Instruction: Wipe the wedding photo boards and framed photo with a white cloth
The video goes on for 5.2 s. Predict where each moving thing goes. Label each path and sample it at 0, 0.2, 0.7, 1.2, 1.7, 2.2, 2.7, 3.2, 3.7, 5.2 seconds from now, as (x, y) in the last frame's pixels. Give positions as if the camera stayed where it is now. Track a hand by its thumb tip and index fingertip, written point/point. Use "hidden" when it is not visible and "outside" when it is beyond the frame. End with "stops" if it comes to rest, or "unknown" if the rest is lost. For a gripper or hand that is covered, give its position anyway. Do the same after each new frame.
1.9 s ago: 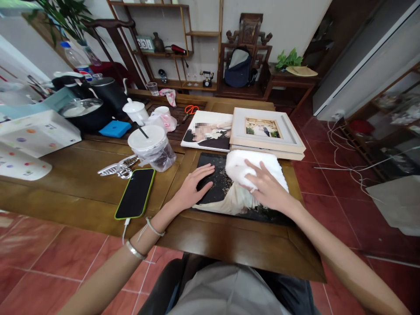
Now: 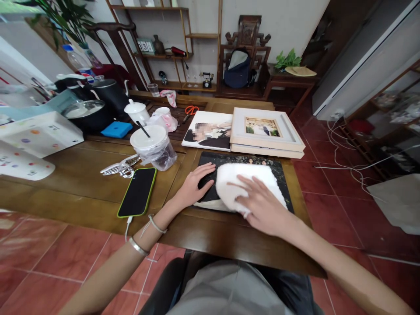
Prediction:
white cloth: (249, 186) (250, 166) (230, 218) (253, 177) (234, 164) (288, 179) (270, 170) (269, 223) (266, 176) (257, 191)
left hand: (213, 180)/(219, 169) (214, 180)/(219, 170) (206, 173)/(216, 166) (216, 184)/(219, 170) stops
right hand: (247, 210)/(232, 204) (239, 181)/(231, 176) (221, 262)/(209, 249) (240, 179)/(234, 177) (222, 170)/(219, 171) (282, 189)/(280, 191) (272, 187)/(258, 186) (271, 257)/(256, 256) (255, 197)/(255, 195) (243, 214)/(240, 213)

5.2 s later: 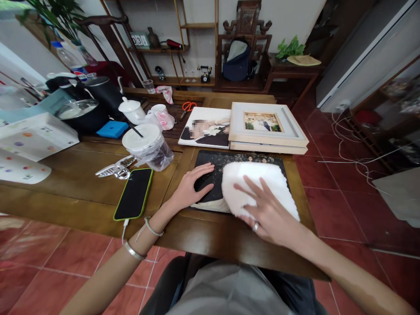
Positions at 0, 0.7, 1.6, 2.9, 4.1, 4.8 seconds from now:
white cloth: (258, 191) (249, 171) (252, 202) (261, 179) (279, 176) (277, 202)
right hand: (242, 216)/(240, 214) (237, 188)/(236, 184) (252, 232)/(235, 228) (254, 190)/(246, 187) (276, 173)/(271, 175) (285, 234)/(283, 242)

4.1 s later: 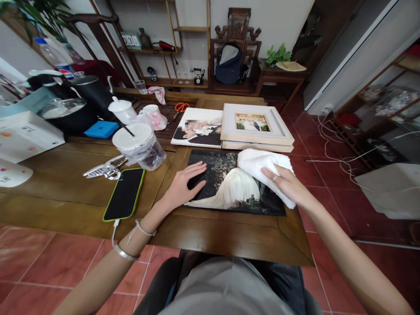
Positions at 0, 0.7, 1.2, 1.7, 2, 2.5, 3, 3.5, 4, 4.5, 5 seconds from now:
white cloth: (267, 171) (265, 196) (263, 177) (263, 196) (258, 193) (257, 166) (246, 199) (248, 165) (242, 212) (246, 165) (234, 210)
right hand: (264, 168)/(260, 171) (273, 225)/(270, 233) (264, 195)/(265, 201) (268, 225)/(256, 229) (265, 221)/(255, 224) (252, 184)/(246, 186) (250, 230)/(235, 230) (236, 181)/(234, 180) (237, 248)/(230, 246) (234, 179)/(231, 177) (229, 246)/(218, 241)

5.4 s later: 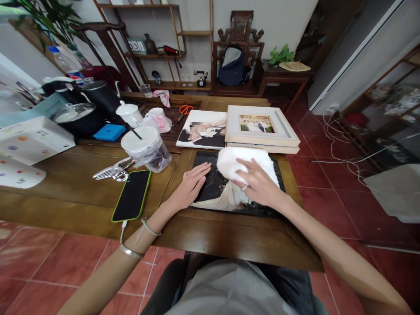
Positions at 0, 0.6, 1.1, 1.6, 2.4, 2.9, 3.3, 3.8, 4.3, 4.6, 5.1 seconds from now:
white cloth: (247, 169) (238, 206) (259, 176) (230, 196) (225, 160) (255, 167) (281, 169) (274, 163) (269, 166) (269, 166) (270, 173)
left hand: (206, 178)/(214, 169) (206, 178)/(215, 169) (206, 178)/(214, 169) (203, 175)/(210, 161) (210, 181)/(214, 171) stops
right hand: (235, 182)/(231, 178) (229, 242)/(220, 237) (246, 188)/(243, 187) (227, 232)/(215, 228) (216, 161)/(213, 166) (248, 173)/(242, 172) (281, 170)/(292, 180) (271, 181)/(265, 188) (267, 185)/(263, 188) (266, 186)/(259, 186) (264, 194)/(257, 193)

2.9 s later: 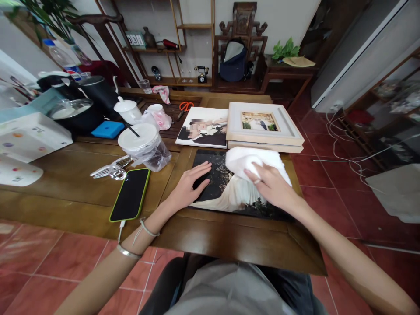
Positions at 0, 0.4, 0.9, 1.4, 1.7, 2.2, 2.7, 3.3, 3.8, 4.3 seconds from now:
white cloth: (257, 166) (284, 169) (277, 163) (271, 165) (271, 165) (272, 172) (268, 223) (260, 165) (244, 197) (219, 173)
left hand: (210, 180)/(215, 168) (209, 180)/(215, 168) (209, 181)/(215, 169) (210, 181)/(216, 169) (210, 181)/(216, 169) (210, 181)/(216, 169) (210, 181)/(216, 169) (209, 180)/(216, 169) (210, 181)/(216, 169) (185, 163)/(193, 153)
right hand: (250, 173)/(243, 171) (285, 170)/(296, 181) (273, 180)/(267, 188) (269, 185)/(265, 187) (268, 185)/(261, 186) (265, 194)/(258, 193) (270, 263)/(256, 261) (248, 182)/(245, 183) (238, 227)/(227, 220) (205, 200)/(197, 194)

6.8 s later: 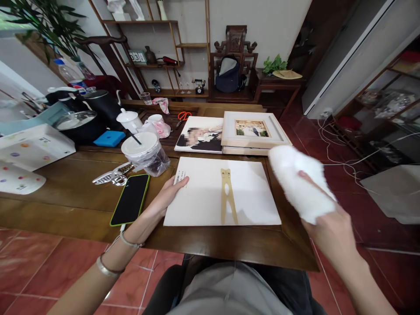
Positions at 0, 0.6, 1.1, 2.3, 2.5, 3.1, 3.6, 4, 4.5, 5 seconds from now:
white cloth: (302, 183) (278, 191) (281, 193) (272, 173) (265, 175) (273, 215) (254, 178) (252, 193) (244, 178) (242, 199)
left hand: (191, 177)/(190, 176) (195, 185)/(184, 184) (200, 183)/(186, 184) (197, 181)/(202, 167) stops
right hand: (302, 214)/(286, 206) (276, 215)/(269, 220) (274, 215)/(269, 221) (270, 194)/(271, 204) (261, 193)/(253, 193) (273, 242)/(261, 246) (253, 195)/(242, 194) (250, 217)/(236, 217) (247, 199)/(229, 196) (228, 226)/(221, 226)

